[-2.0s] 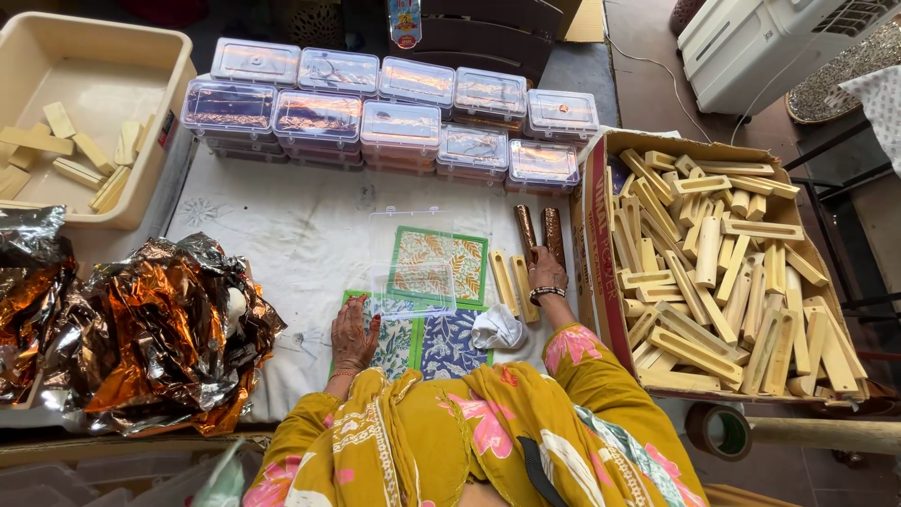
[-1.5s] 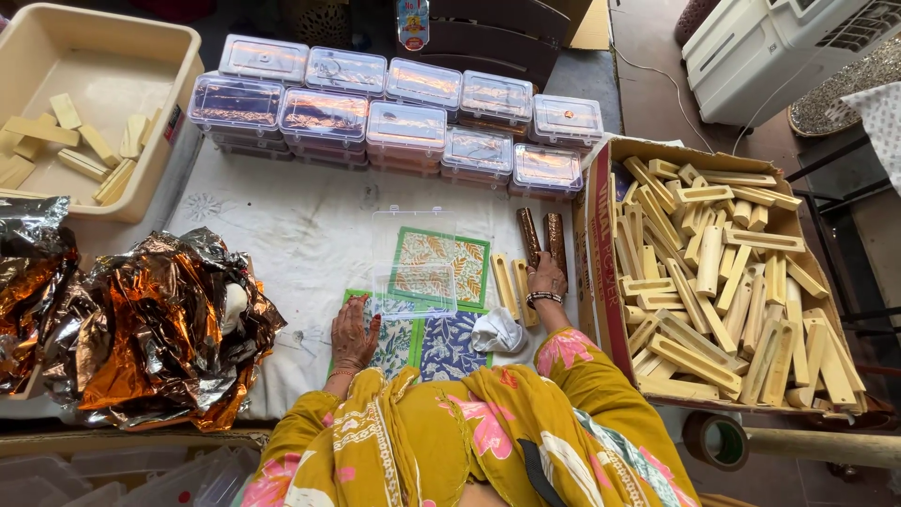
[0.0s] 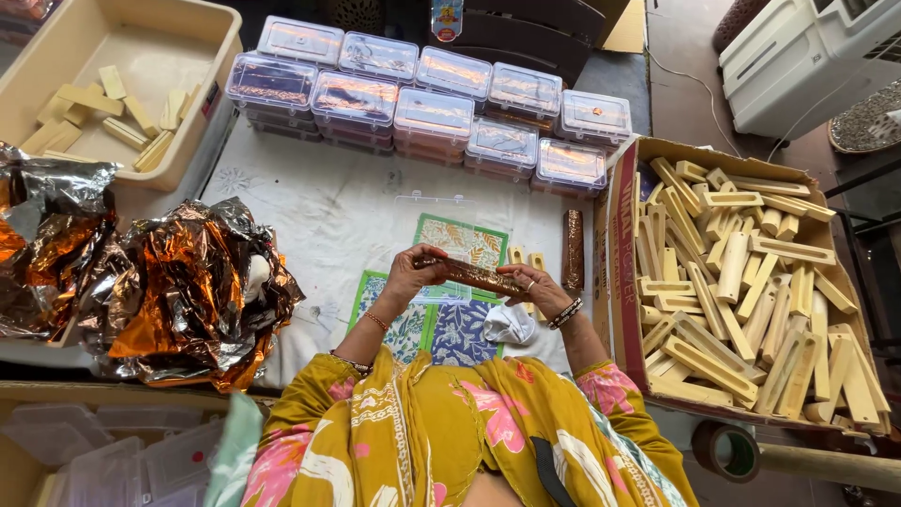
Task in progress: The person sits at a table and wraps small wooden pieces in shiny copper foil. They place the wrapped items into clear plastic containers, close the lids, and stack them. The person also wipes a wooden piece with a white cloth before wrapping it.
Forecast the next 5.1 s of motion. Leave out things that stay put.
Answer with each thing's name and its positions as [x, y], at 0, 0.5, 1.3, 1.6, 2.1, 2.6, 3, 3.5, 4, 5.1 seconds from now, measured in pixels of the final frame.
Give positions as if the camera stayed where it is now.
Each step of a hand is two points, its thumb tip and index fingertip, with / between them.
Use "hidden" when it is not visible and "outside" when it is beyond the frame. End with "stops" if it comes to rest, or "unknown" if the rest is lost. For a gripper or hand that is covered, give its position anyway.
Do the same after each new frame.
copper foil-wrapped wooden piece: [474, 276] [466, 270] [453, 272] [437, 275] [425, 286] [430, 289] [429, 294] [429, 295] [430, 296] [441, 296]
left hand: [447, 269]/[447, 259] [437, 267]/[434, 257] [422, 263]/[418, 263] [414, 279]/[406, 264] [400, 291]/[394, 280] [407, 296]/[402, 285] [402, 297]/[404, 283] [402, 296]/[400, 285] [405, 298]/[403, 286] [389, 283]/[388, 267]
right hand: [515, 274]/[498, 271] [504, 291]/[494, 263] [490, 278]/[485, 261] [472, 279]/[469, 263] [459, 285]/[458, 270] [464, 290]/[461, 276] [466, 293]/[460, 282] [463, 295]/[458, 284] [462, 295]/[456, 285] [568, 254]/[582, 245]

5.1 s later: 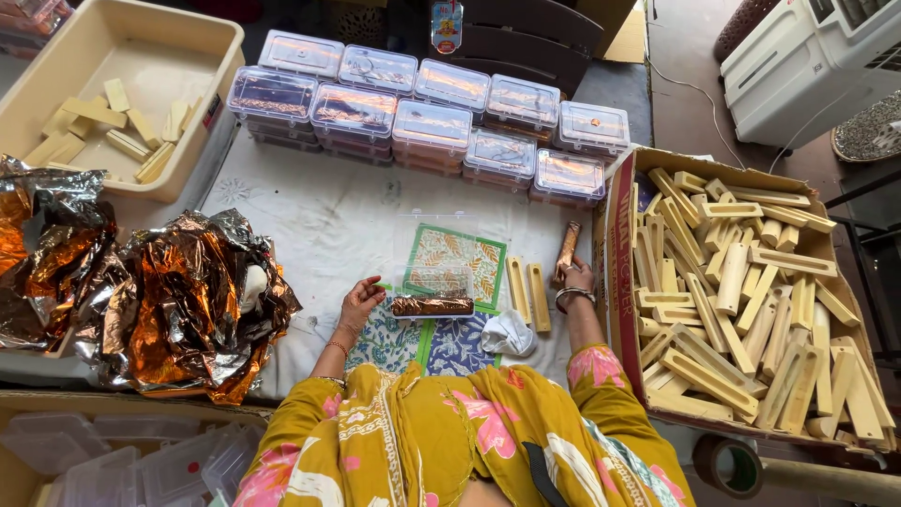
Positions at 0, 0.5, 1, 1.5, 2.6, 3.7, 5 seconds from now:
copper foil-wrapped wooden piece: [566, 253] [489, 279] [473, 288] [460, 283] [450, 278] [432, 285] [430, 284]
left hand: [382, 293]/[381, 277] [441, 287]/[435, 246] [449, 298]/[448, 271] [439, 290]/[427, 263] [405, 271]/[407, 268] [392, 307]/[387, 290] [375, 293]/[376, 286]
right hand: [562, 262]/[576, 253] [525, 285]/[501, 270] [514, 289]/[489, 277] [533, 270]/[491, 277] [481, 284]/[479, 268] [460, 279]/[468, 272] [479, 228]/[473, 229]

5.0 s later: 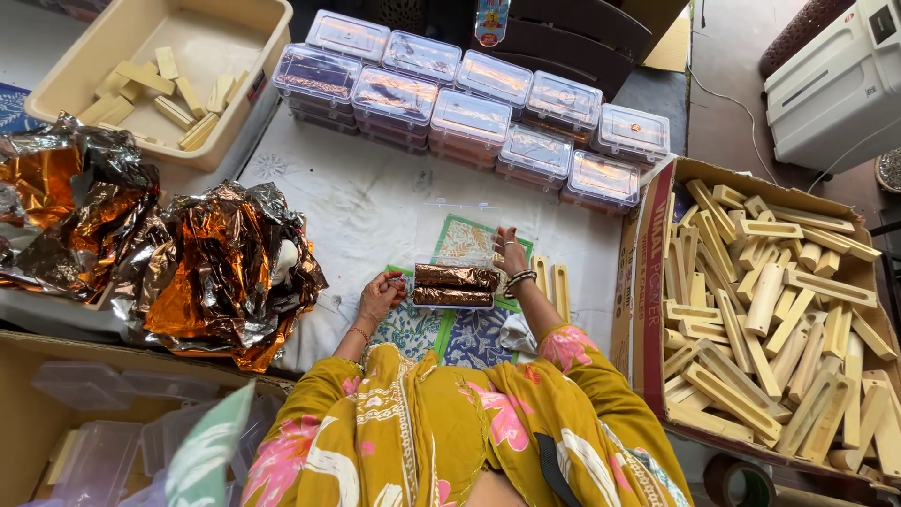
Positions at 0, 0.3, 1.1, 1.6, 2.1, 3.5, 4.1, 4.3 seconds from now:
clear plastic container with hinged lid: [455, 287] [455, 287] [446, 287] [447, 288] [448, 289] [447, 283] [472, 254] [497, 236]
left hand: [401, 280]/[402, 273] [404, 284]/[403, 274] [413, 291]/[406, 279] [414, 293]/[405, 281] [411, 288]/[404, 282] [413, 292]/[404, 280] [430, 251]/[430, 241] [448, 233]/[453, 220]
right hand: [510, 226]/[503, 226] [504, 262]/[508, 266] [486, 290]/[487, 285] [480, 293]/[486, 277] [491, 263]/[496, 255] [475, 288]/[488, 276] [511, 265]/[512, 260] [540, 253]/[532, 253]

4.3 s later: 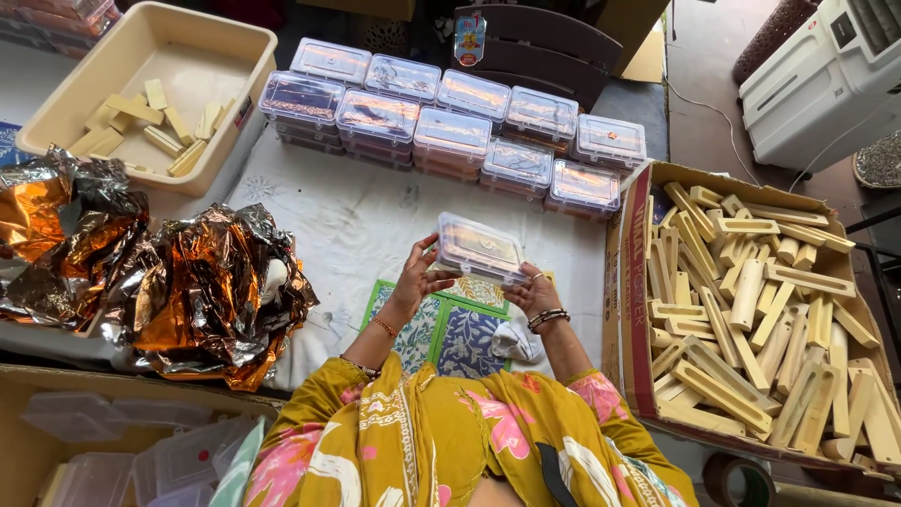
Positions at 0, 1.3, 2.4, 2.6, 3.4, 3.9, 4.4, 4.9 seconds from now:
clear plastic container with hinged lid: [481, 251] [540, 161] [532, 155] stops
grooved half-round wooden piece: hidden hidden hidden hidden hidden hidden [587, 238] [487, 298]
grooved half-round wooden piece: hidden hidden hidden hidden hidden hidden [597, 232] [497, 268]
left hand: [433, 250]/[438, 237] [413, 297]/[409, 275] stops
right hand: [525, 265]/[518, 265] [569, 173]/[572, 168] [517, 277]/[519, 269] [572, 288]/[574, 278] [663, 274]/[687, 258] [661, 273]/[683, 265] [595, 252]/[605, 248] [507, 285]/[516, 267]

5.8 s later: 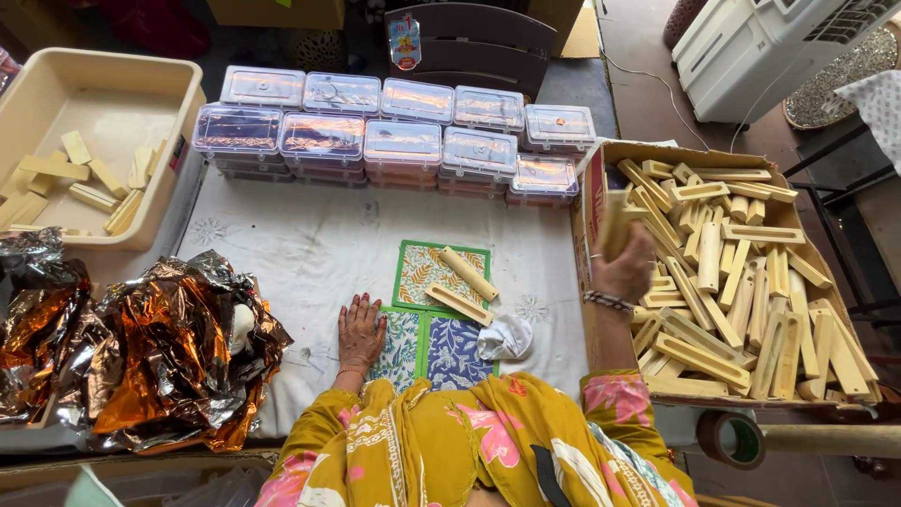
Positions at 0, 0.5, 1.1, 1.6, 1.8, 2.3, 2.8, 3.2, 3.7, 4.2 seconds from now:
grooved half-round wooden piece: [459, 304] [459, 304] [445, 304] [454, 311] [454, 311] [454, 311] [446, 314] [442, 313] [446, 326] [455, 325]
grooved half-round wooden piece: [469, 275] [469, 275] [434, 292] stops
white cloth: [504, 339] [504, 339] [504, 339] [499, 348] [498, 343] [494, 345] [484, 350] [486, 333] [454, 309] [474, 310]
left hand: [383, 317]/[378, 298] [384, 317]/[380, 298] [384, 317]/[380, 299] [384, 316]/[380, 298] [384, 316]/[381, 298] [396, 310]/[390, 288] [417, 308]/[421, 300] [422, 322]/[416, 328] [441, 322]/[433, 335] [443, 339]/[450, 349]
right hand: [601, 239]/[638, 224] [526, 258]/[540, 242] [467, 314]/[455, 299] [499, 340]/[507, 318] [489, 350]/[502, 319] [491, 357]/[486, 337] [479, 366]/[477, 344] [490, 339]/[489, 325] [464, 307]/[463, 305] [495, 290]/[483, 295]

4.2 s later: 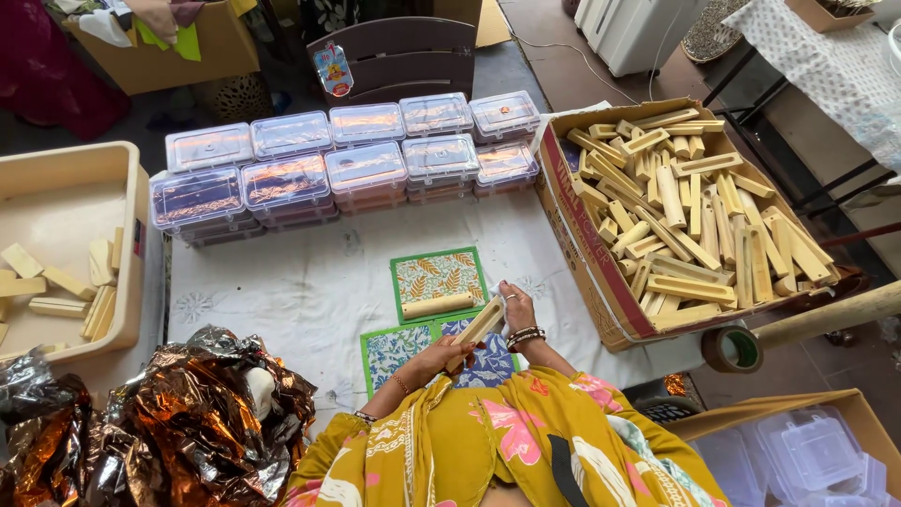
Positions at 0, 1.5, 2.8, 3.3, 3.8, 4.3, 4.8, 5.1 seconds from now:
grooved half-round wooden piece: [479, 327] [445, 324] [461, 328] [413, 334] stops
grooved half-round wooden piece: [438, 304] [438, 304] [438, 304] [448, 302] [440, 299] [490, 302] [481, 303] [477, 327]
white cloth: [500, 307] [466, 332] [501, 302] [516, 328] [520, 322] [454, 317] [508, 302] [480, 327]
left hand: [473, 344]/[482, 351] [449, 331]/[444, 290] [468, 360]/[462, 349] [426, 312]/[427, 290] [427, 316]/[421, 305] [477, 334]/[468, 343] [473, 333]/[466, 313] [476, 353]/[469, 335]
right hand: [505, 282]/[494, 290] [452, 334]/[457, 334] [501, 293]/[497, 297] [515, 329]/[515, 309] [525, 321]/[516, 310] [462, 318]/[458, 314] [520, 274]/[506, 284] [466, 310]/[469, 304]

